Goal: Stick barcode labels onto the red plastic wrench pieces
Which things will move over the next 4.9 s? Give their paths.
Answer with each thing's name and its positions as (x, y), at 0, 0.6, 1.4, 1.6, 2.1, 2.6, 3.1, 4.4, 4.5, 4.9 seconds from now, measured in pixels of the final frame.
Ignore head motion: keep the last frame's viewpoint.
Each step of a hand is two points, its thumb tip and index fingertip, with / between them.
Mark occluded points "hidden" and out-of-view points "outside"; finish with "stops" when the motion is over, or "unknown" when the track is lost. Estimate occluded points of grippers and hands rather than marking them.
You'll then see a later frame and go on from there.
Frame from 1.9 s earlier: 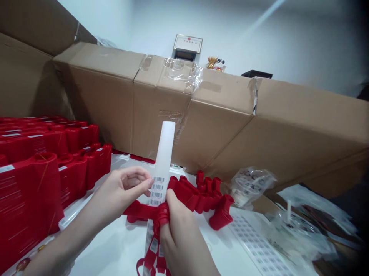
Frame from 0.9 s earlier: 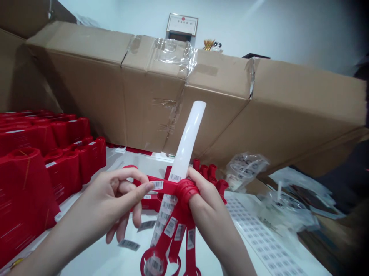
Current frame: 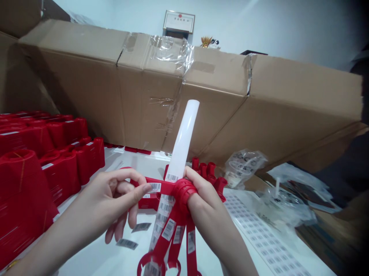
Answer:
white barcode label sheet: (172, 178) (172, 177) (175, 173) (173, 173) (169, 174) (177, 173) (180, 177) (173, 176) stops
bunch of red plastic wrenches: (171, 216) (171, 217) (172, 208) (170, 209) (164, 210) (172, 205) (176, 207) (171, 218) stops
small barcode label: (155, 188) (154, 188) (156, 180) (154, 180) (148, 181) (159, 180) (167, 193) (160, 226) stops
small barcode label: (141, 227) (140, 226) (109, 148) (99, 125) (125, 139) (142, 160) (144, 165) (150, 187) stops
small barcode label: (127, 244) (127, 242) hidden hidden hidden hidden hidden (121, 231) stops
left hand: (160, 184)/(150, 197) (158, 185)/(148, 197) (125, 164)/(103, 173) (129, 175)/(90, 167) (159, 180)/(128, 146) (131, 153)/(144, 159) (130, 183)/(148, 173) (150, 182)/(140, 166) stops
right hand: (177, 182)/(177, 190) (176, 183)/(180, 192) (178, 175)/(166, 170) (178, 177)/(164, 164) (173, 179)/(160, 166) (176, 170)/(170, 161) (180, 170)/(173, 155) (174, 181)/(162, 161) (174, 181)/(162, 161) (174, 182)/(161, 164)

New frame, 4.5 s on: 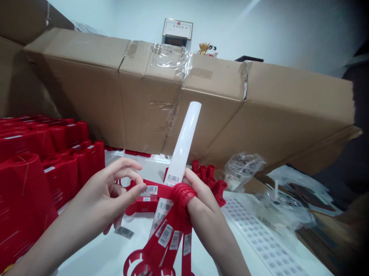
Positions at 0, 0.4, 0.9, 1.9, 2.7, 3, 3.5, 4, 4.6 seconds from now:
white barcode label sheet: (173, 179) (173, 179) (172, 179) (172, 179) (172, 176) (179, 175) (188, 171) (176, 177) (170, 180)
bunch of red plastic wrenches: (171, 220) (171, 221) (171, 222) (171, 223) (165, 219) (172, 214) (176, 214) (170, 217) (165, 224)
small barcode label: (161, 228) (160, 229) (160, 230) (160, 235) (153, 228) hidden hidden hidden hidden
small barcode label: (151, 190) (151, 191) (152, 193) (151, 193) (148, 186) (156, 187) (164, 200) (157, 215) (150, 223)
small barcode label: (124, 232) (123, 232) (122, 234) (127, 229) hidden hidden hidden (130, 182) (148, 195)
left hand: (151, 185)/(142, 170) (150, 187)/(142, 170) (150, 187)/(142, 172) (151, 183)/(141, 172) (157, 183)/(137, 166) (139, 168)/(136, 181) (131, 190)/(126, 187) (124, 173)/(105, 156) (144, 182)/(129, 171)
right hand: (174, 184)/(162, 164) (174, 185)/(162, 167) (174, 186)/(162, 166) (173, 188)/(162, 168) (170, 186)/(161, 163) (177, 177)/(170, 159) (183, 176)/(175, 155) (178, 186)/(165, 165) (171, 191)/(163, 188)

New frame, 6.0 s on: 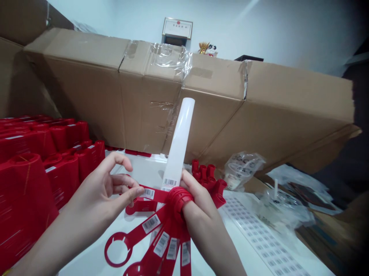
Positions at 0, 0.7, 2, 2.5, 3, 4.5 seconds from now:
white barcode label sheet: (171, 180) (173, 175) hidden hidden (156, 241) (156, 241)
bunch of red plastic wrenches: (166, 224) (163, 219) (216, 214) (199, 224) (185, 206) (167, 195)
small barcode label: (151, 224) (148, 216) hidden hidden hidden hidden
small barcode label: (148, 194) (148, 186) hidden hidden hidden hidden
left hand: (145, 181)/(130, 172) (156, 180)/(142, 164) unknown
right hand: (171, 190)/(157, 171) (173, 187)/(164, 165) (208, 185)/(204, 185) (198, 194)/(189, 194) (186, 187)/(181, 194) (172, 169)/(185, 184)

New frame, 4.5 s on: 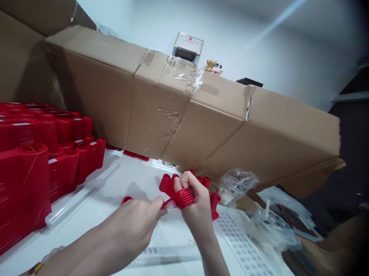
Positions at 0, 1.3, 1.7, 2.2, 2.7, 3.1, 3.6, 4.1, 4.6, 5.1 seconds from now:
bunch of red plastic wrenches: (170, 203) (143, 194) (141, 198) (142, 200) (142, 201) (145, 201) (148, 201) (148, 201) (148, 202) (144, 201)
stack of red plastic wrenches: (127, 201) (127, 201) (142, 199) (146, 203) (147, 207) (150, 206) (154, 203) (153, 202) (152, 203) (146, 205)
thin rubber band: (191, 241) (191, 241) (191, 241) (191, 241) (191, 242) (190, 220) (168, 196) (158, 202) (158, 206) (158, 209)
right hand: (177, 177)/(188, 194) (154, 199)/(148, 202) (148, 204)/(146, 204) unknown

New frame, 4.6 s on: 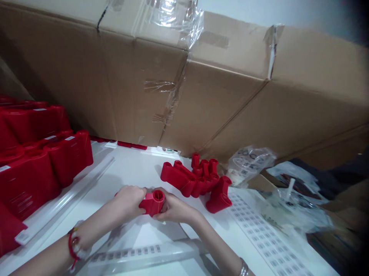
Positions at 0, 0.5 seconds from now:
stack of red plastic wrenches: (147, 205) (138, 206)

